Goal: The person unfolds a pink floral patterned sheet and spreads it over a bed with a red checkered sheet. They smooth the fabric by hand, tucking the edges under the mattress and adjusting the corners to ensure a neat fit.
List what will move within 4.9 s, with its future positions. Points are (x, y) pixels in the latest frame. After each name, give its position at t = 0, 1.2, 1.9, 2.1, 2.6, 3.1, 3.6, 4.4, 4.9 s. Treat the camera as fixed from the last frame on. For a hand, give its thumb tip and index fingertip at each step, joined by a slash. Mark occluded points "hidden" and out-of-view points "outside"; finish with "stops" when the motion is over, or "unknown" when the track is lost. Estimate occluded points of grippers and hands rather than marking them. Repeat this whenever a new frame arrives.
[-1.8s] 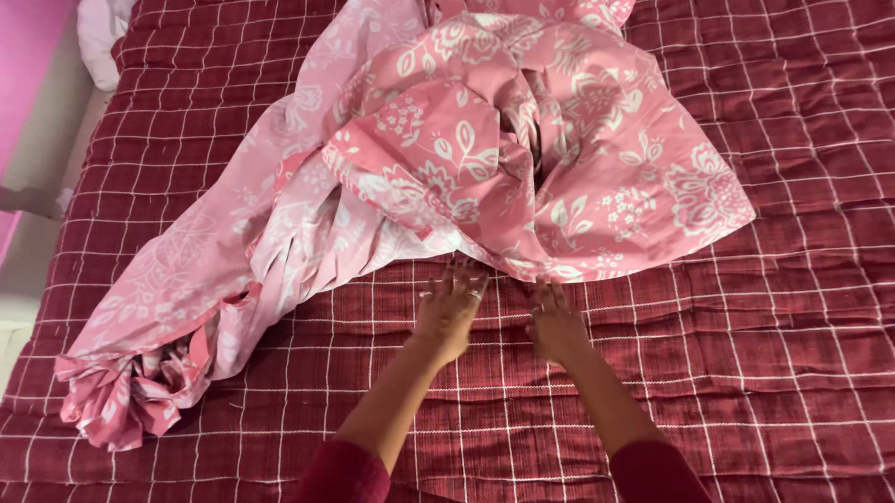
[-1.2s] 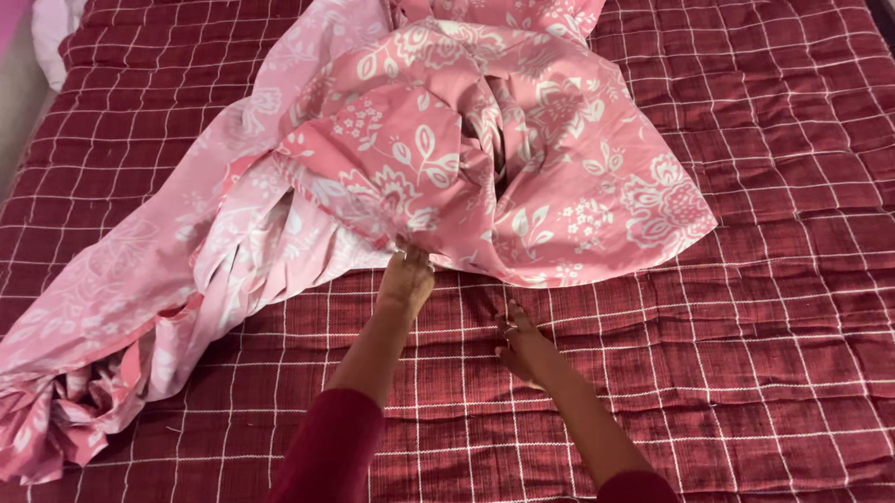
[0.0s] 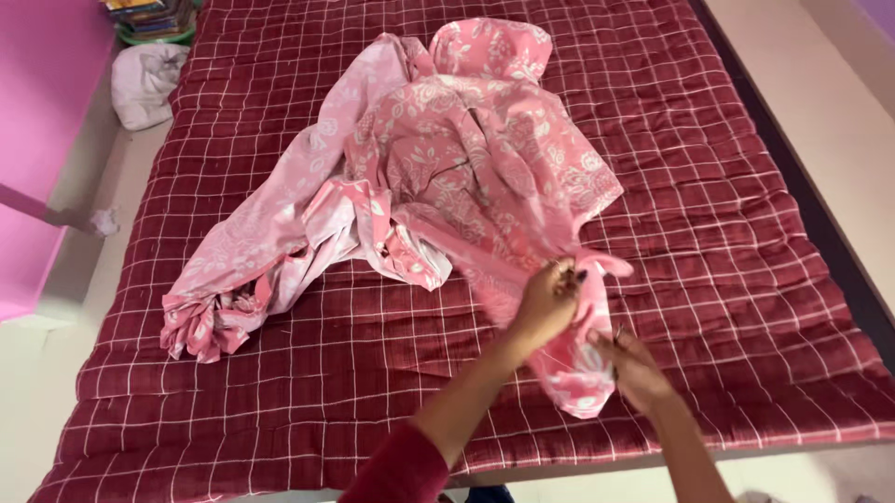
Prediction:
pink floral bedsheet: (434, 182) (482, 226) (512, 232) (509, 238) (534, 243) (527, 237) (500, 212) stops
red checkered mattress: (629, 231) (629, 231) (629, 231) (719, 134) (754, 145) (756, 145) (564, 67) stops
left hand: (573, 292)/(581, 268) (761, 230)/(768, 208) outside/(632, 485) outside/(643, 476) (699, 470)/(700, 457) outside/(702, 498) (626, 432)/(609, 378) (605, 413)/(591, 379) (609, 379)/(601, 357)
right hand: (599, 338)/(586, 339) (883, 469)/(861, 468) (801, 489)/outside (830, 477)/outside outside outside (783, 375)/(792, 349) (764, 371)/(778, 347) (733, 398)/(748, 371)

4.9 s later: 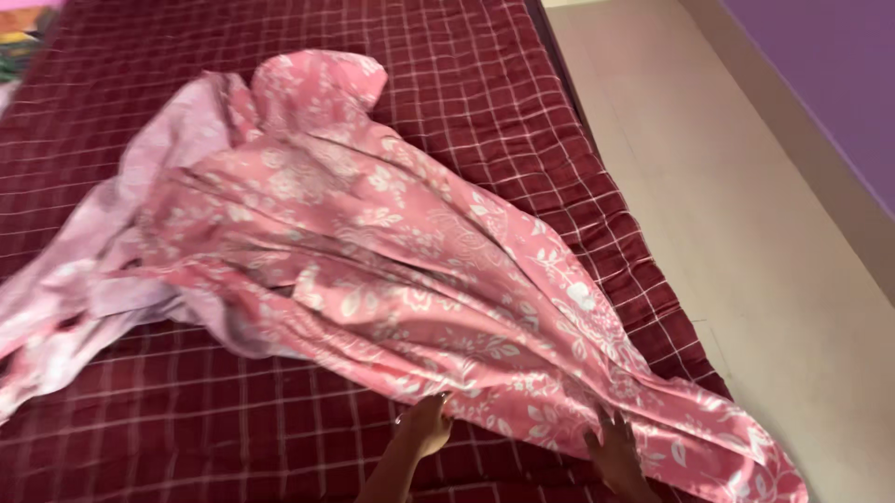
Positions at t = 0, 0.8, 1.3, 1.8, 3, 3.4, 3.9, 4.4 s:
left hand: (449, 415)/(448, 389) (539, 286)/(515, 240) (597, 251)/(552, 228) (642, 198)/(600, 180) (586, 105)/(561, 109) (563, 92)/(531, 97) (547, 96)/(515, 99) (527, 112)/(502, 110)
right hand: (578, 420)/(596, 390) (733, 326)/(737, 290) outside outside outside outside outside (516, 22)/(501, 12)

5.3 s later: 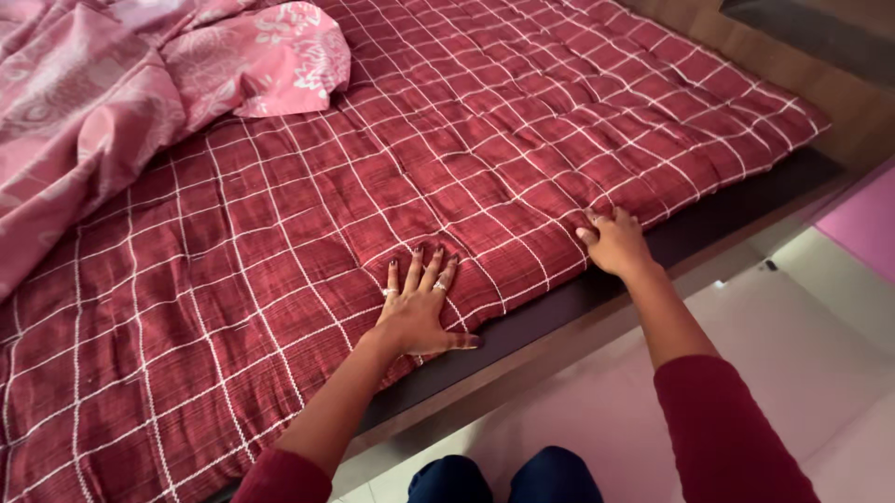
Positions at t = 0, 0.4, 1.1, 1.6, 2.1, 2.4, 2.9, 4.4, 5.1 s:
red checkered mattress: (378, 182) (372, 167) (360, 160) (379, 151) (416, 142) (432, 136) (483, 116) (351, 124) (351, 124)
left hand: (478, 345)/(454, 252) (476, 340)/(459, 258) (455, 325)/(463, 293) (482, 346)/(485, 340) (568, 245)/(561, 207) (561, 264)/(559, 228) (559, 267)/(559, 235) (567, 225)/(563, 192) (554, 245)/(546, 214)
right hand: (581, 225)/(591, 207) (602, 213)/(602, 211) (624, 212)/(612, 207) (636, 244)/(633, 234) (732, 198)/(771, 194) (744, 202)/(794, 212) (775, 230)/(819, 213) (708, 199)/(748, 192) (560, 196)/(586, 176)

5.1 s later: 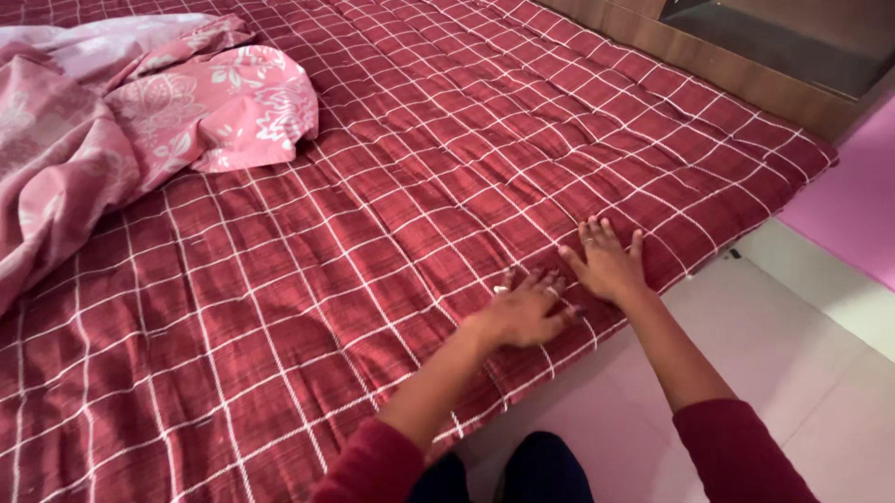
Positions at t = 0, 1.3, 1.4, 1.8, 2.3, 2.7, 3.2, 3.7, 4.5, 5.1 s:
left hand: (575, 312)/(559, 271) (486, 403)/(474, 309) (481, 396)/(483, 312) (472, 341)/(473, 304) (449, 338)/(431, 288) (446, 329)/(432, 283) (417, 337)/(404, 290) outside/(164, 450) (123, 407)/(89, 360) (169, 395)/(128, 358)
right hand: (568, 246)/(592, 220) (510, 243)/(524, 216) (510, 242)/(524, 216) (510, 244)/(523, 218) (512, 241)/(522, 220) (511, 239)/(519, 218) (509, 239)/(516, 217) (363, 262)/(378, 232) (292, 306)/(308, 273) (344, 269)/(348, 237)

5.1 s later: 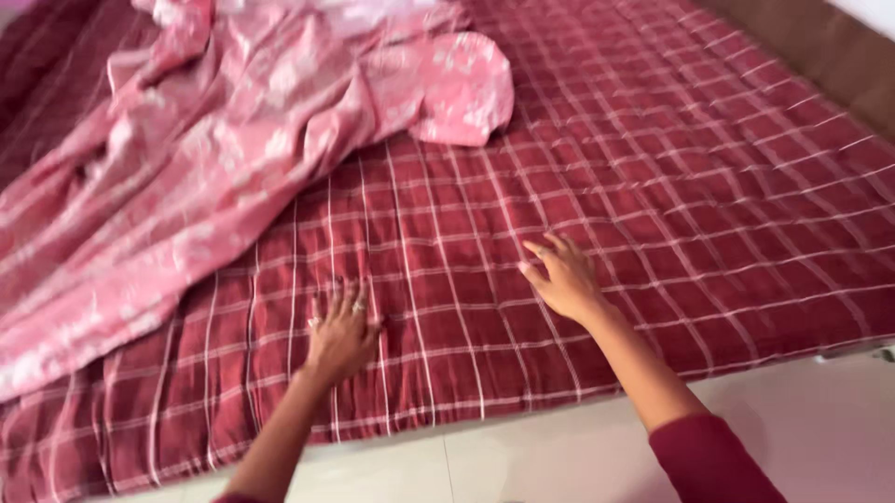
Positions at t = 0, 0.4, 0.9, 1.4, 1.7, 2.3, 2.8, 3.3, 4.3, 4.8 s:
pink floral bedsheet: (238, 119) (238, 119) (238, 119) (238, 119) (238, 119) (203, 85) (206, 27) (226, 46) (330, 109) (330, 159)
left hand: (385, 312)/(363, 276) (405, 291)/(393, 261) (326, 348)/(305, 291) (326, 277)/(306, 225) (333, 267)/(323, 230) (356, 250)/(340, 229) (409, 195)/(408, 152) (516, 221)/(516, 206) (440, 269)/(443, 271) (571, 412)/(568, 412)
right hand: (523, 266)/(530, 240) (625, 238)/(641, 209) (618, 231)/(619, 222) (531, 216)/(535, 208) (489, 234)/(503, 225) (469, 190)/(472, 200) (467, 162)/(461, 163) (526, 170)/(524, 184) (793, 254)/(804, 254) (794, 229)/(789, 230)

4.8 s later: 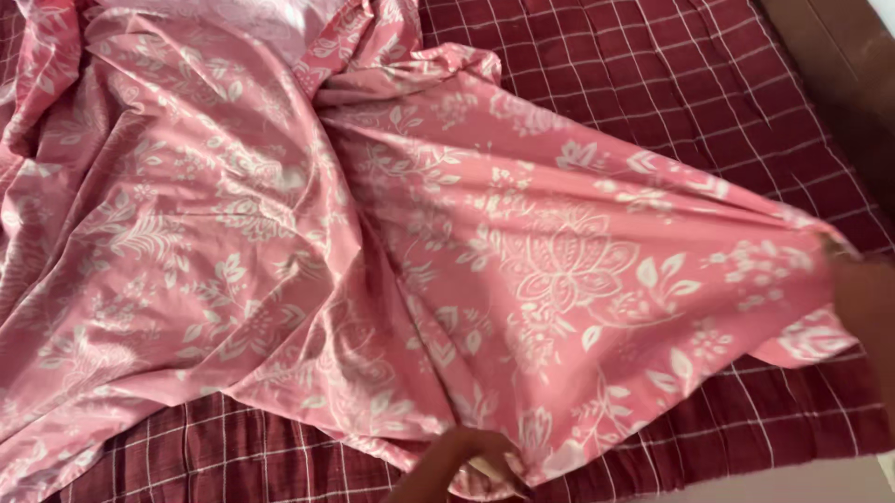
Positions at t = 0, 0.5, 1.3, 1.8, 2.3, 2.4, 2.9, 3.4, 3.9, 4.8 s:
pink floral bedsheet: (294, 231) (369, 244) (405, 219) (438, 214) (470, 214) (463, 212) (444, 231) (438, 227) (479, 201) (471, 218)
left hand: (524, 453)/(525, 445) (598, 260)/(597, 258) (669, 186)/(671, 172) (776, 180)/(783, 167) (868, 178)/(875, 175) (886, 211)/outside (695, 151)/(714, 134) (645, 125)/(633, 118) unknown
right hand: (802, 282)/(799, 276) (875, 349)/(872, 308) (817, 399)/(817, 345) outside outside outside (879, 350)/outside (857, 255)/(872, 243) (853, 286)/(872, 252) (878, 262)/outside

